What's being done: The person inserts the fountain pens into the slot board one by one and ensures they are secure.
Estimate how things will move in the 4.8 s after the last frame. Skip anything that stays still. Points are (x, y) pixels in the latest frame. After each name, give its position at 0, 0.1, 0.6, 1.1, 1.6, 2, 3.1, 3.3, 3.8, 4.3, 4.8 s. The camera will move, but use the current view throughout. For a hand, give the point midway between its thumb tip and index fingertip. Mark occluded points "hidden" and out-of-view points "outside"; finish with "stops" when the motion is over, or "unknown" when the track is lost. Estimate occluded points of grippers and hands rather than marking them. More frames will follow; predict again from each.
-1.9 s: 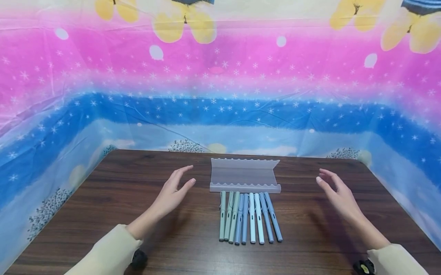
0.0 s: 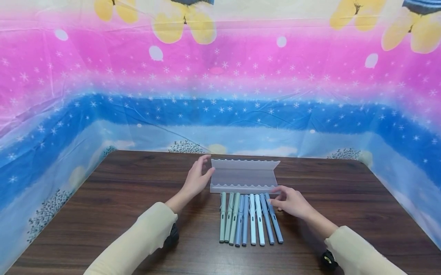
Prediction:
slate blue fountain pen: (274, 218) (274, 218) (273, 218) (278, 221) (281, 223) (281, 221) (284, 194) (284, 190) (284, 174) (282, 164) (280, 164)
right hand: (263, 193) (262, 193) (262, 195) (263, 197) (264, 198) (264, 195) (273, 171) (274, 167) (275, 153) (275, 144) (275, 148)

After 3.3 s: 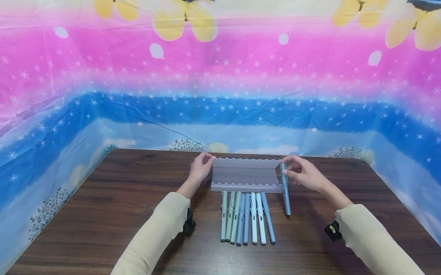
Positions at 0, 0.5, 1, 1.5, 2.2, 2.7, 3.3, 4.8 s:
slate blue fountain pen: (286, 189) (286, 173) (283, 163) (281, 163) (279, 166) stops
right hand: (275, 166) (277, 152) (277, 143) (276, 146) (274, 151) (270, 149) (270, 148) (278, 155)

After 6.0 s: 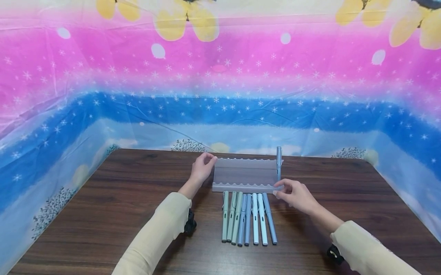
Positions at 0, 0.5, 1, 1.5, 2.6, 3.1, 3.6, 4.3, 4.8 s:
slate blue fountain pen: (270, 218) (270, 218) (270, 218) (270, 219) (283, 222) (284, 213) (281, 200) (281, 184) (280, 172)
right hand: (268, 187) (263, 195) (261, 195) (259, 195) (263, 198) (266, 189) (267, 178) (270, 164) (272, 154)

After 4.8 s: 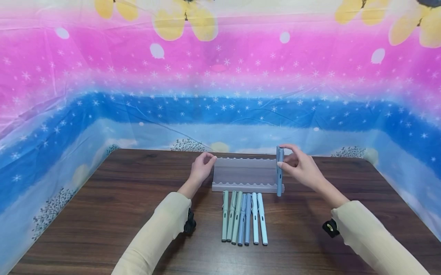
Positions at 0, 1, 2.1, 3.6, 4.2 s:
slate blue fountain pen: (280, 172) (277, 165) (274, 166) stops

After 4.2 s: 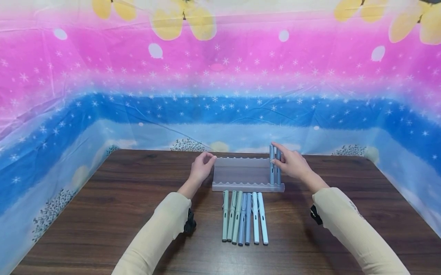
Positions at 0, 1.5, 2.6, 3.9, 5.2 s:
pale blue fountain pen: (263, 218) (263, 218) (263, 218) (275, 219) (278, 217)
right hand: (265, 150) (267, 175) (257, 193) (257, 197) (260, 193)

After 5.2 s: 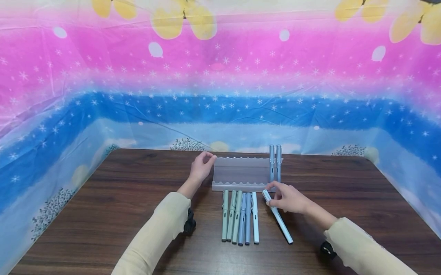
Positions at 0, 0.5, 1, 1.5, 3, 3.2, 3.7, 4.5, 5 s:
pale blue fountain pen: (278, 217) (276, 210) (274, 201) (273, 192) (269, 162) (269, 159) (269, 162) (267, 166) (267, 166)
right hand: (260, 193) (259, 186) (260, 177) (261, 169) (264, 145) (266, 144) (264, 147) (262, 151) (261, 151)

